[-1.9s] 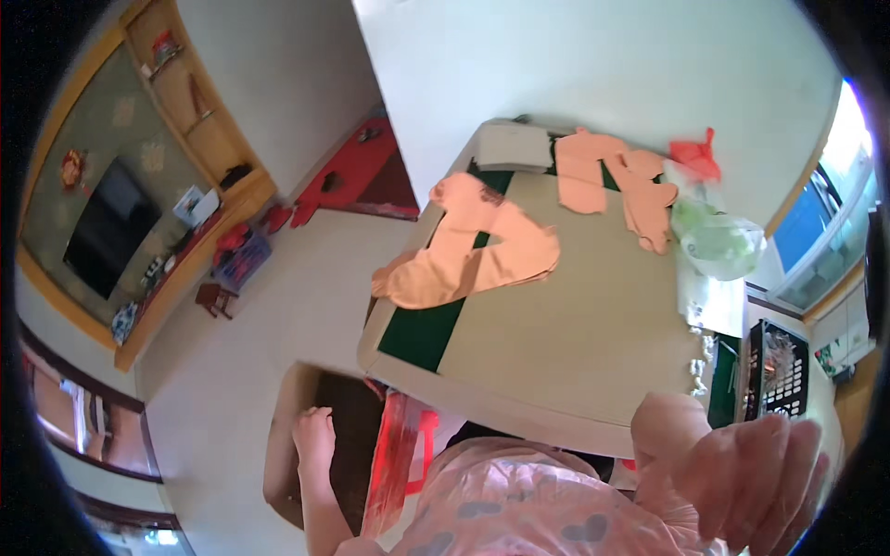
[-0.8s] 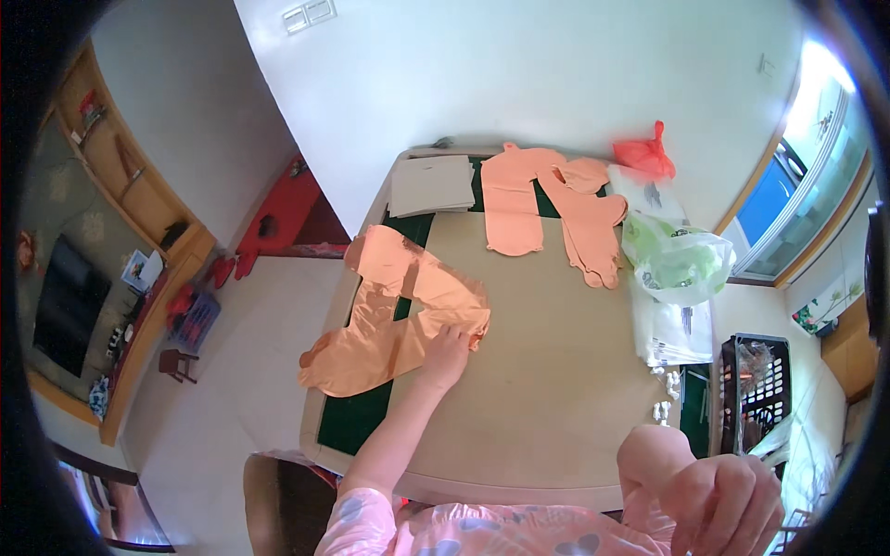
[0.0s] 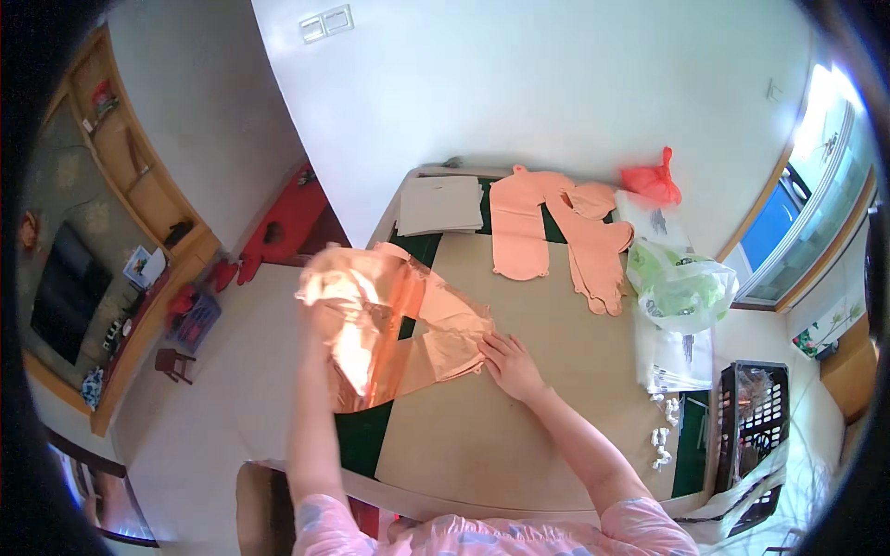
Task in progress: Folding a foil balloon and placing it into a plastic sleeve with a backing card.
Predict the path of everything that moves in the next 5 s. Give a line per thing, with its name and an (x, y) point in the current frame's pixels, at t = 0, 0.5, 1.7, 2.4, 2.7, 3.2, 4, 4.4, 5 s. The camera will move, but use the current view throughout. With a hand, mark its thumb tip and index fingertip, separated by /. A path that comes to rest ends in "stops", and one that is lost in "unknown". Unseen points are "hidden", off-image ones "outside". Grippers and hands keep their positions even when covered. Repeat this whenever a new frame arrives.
rose-gold foil balloon shaped like the letter A: (359, 322) (174, 276) (527, 397) (548, 399) stops
rose-gold foil balloon with rounded lobes: (594, 247) (594, 247) (594, 247) (582, 232) (589, 232) (586, 240) (620, 193) (659, 131) (629, 271)
left hand: (314, 302)/(324, 298) (179, 275)/(184, 261) (499, 501)/(515, 466) (570, 319)/(570, 293) (576, 318)/(574, 293) (573, 313)/(570, 289) (573, 315)/(573, 291) (573, 315)/(573, 290) (526, 369)/(525, 346)
right hand: (483, 362)/(479, 344) (485, 357)/(480, 341) (583, 368)/(591, 347) (580, 273)/(581, 262) (572, 251)/(579, 238) (597, 217)/(598, 223) (673, 152)/(667, 157) (710, 154)/(703, 156) (619, 319)/(622, 318)

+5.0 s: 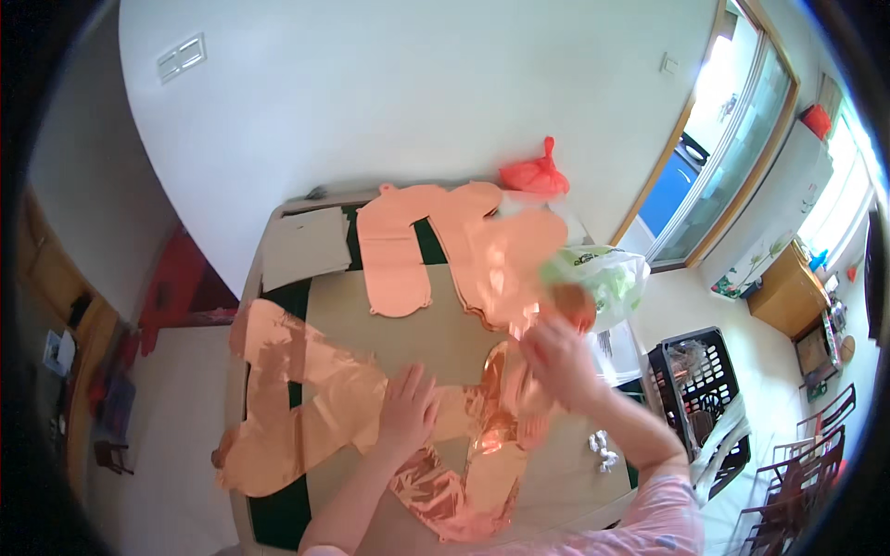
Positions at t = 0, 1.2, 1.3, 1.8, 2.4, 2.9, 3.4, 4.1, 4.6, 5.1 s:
rose-gold foil balloon with rounded lobes: (528, 299) (465, 421) (466, 421) (462, 428) (466, 421) (465, 418) (463, 419) (460, 418) (453, 423) (453, 423)
left hand: (440, 408)/(433, 384) (406, 477)/(395, 452) unknown

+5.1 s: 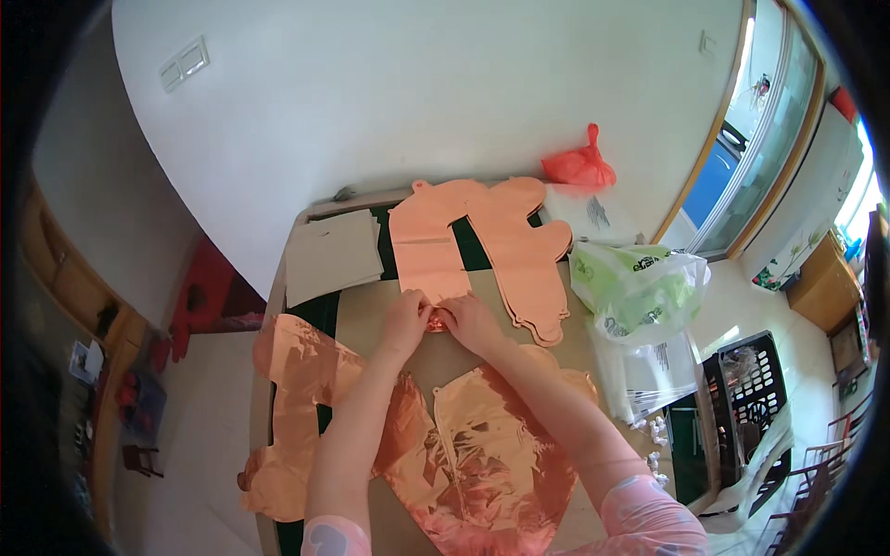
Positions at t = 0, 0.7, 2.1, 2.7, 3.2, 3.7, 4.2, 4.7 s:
rose-gold foil balloon with a long bent shape: (428, 253) (424, 252) (429, 254) (592, 124) (731, 276) (629, 286) (683, 368) (668, 415)
left hand: (426, 310)/(421, 308) (434, 325)/(432, 316) (435, 291)/(433, 276) (442, 262)/(428, 237) (424, 249)/(422, 234) (453, 248)/(428, 219) (513, 324)/(521, 290) (548, 539)/(527, 536)
right hand: (442, 313)/(438, 305) (450, 286)/(452, 289) (465, 264)/(466, 258) (724, 246)/(748, 234) (781, 380)/(789, 363) (774, 382)/(786, 366) (776, 383)/(787, 338) (792, 465)/(812, 414)

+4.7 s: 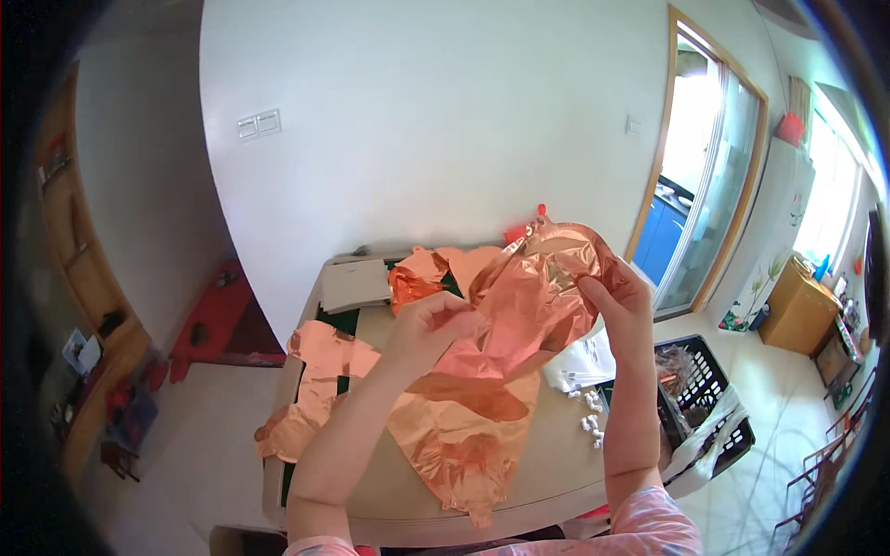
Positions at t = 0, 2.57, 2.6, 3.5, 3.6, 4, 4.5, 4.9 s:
rose-gold foil balloon with a long bent shape: (535, 299) (469, 422) stops
left hand: (476, 318)/(468, 323) (443, 470)/(443, 450) (437, 466)/(436, 446) (426, 465)/(426, 448) (426, 465)/(426, 448) (466, 460)/(463, 437) (480, 460)/(477, 436) (483, 463)/(481, 439)
right hand: (581, 279)/(582, 258) (507, 425)/(502, 408) stops

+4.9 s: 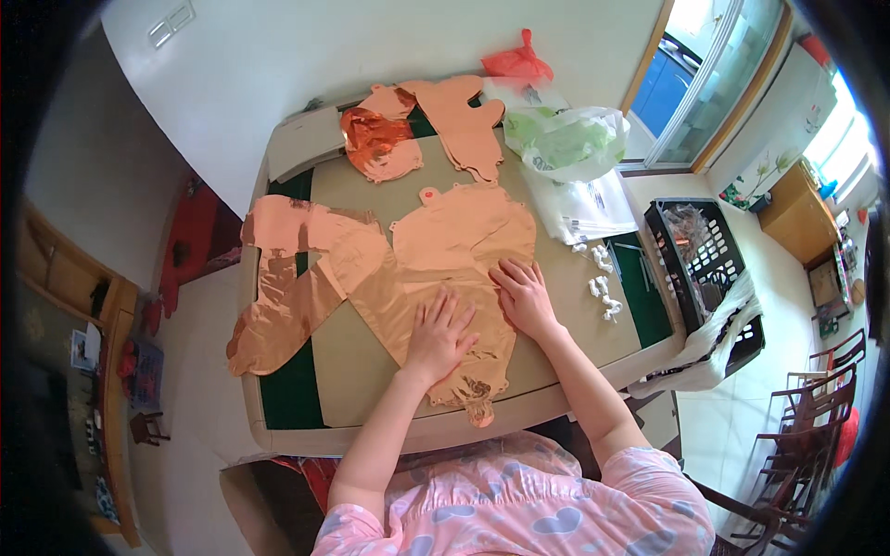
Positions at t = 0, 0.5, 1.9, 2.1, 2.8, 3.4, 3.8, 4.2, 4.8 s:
left hand: (475, 337)/(470, 307) (476, 337)/(471, 304) (448, 317)/(435, 291) (450, 319)/(437, 297) (452, 321)/(438, 296) (468, 277)/(462, 252) (464, 278)/(453, 250) stops

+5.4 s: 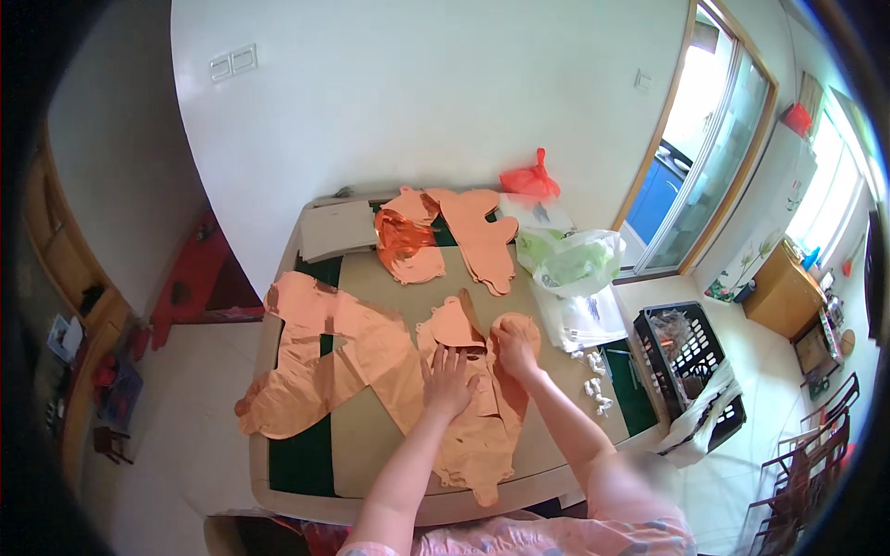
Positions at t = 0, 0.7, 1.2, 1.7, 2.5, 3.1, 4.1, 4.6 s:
rose-gold foil balloon shaped like the letter A: (403, 392) (403, 392) (403, 392) (403, 392) (459, 399) (451, 397) (443, 396) (443, 398)
rose-gold foil balloon with a long bent shape: (466, 392) (463, 396) (462, 395) (463, 395) (465, 416) (468, 442) (467, 451) (468, 452)
left hand: (477, 378)/(461, 350) (469, 372)/(458, 350) (473, 337)/(475, 323) (472, 359)/(468, 338) (468, 368)/(461, 343) (475, 362)/(468, 345) (473, 390)/(470, 372) (473, 389)/(470, 371)
right hand: (498, 344)/(493, 332) (478, 371)/(471, 349) (480, 372)/(475, 352) (479, 372)/(474, 353) (507, 354)/(503, 362) (485, 379)/(481, 356) (486, 381)/(479, 361) (513, 419)/(494, 405)

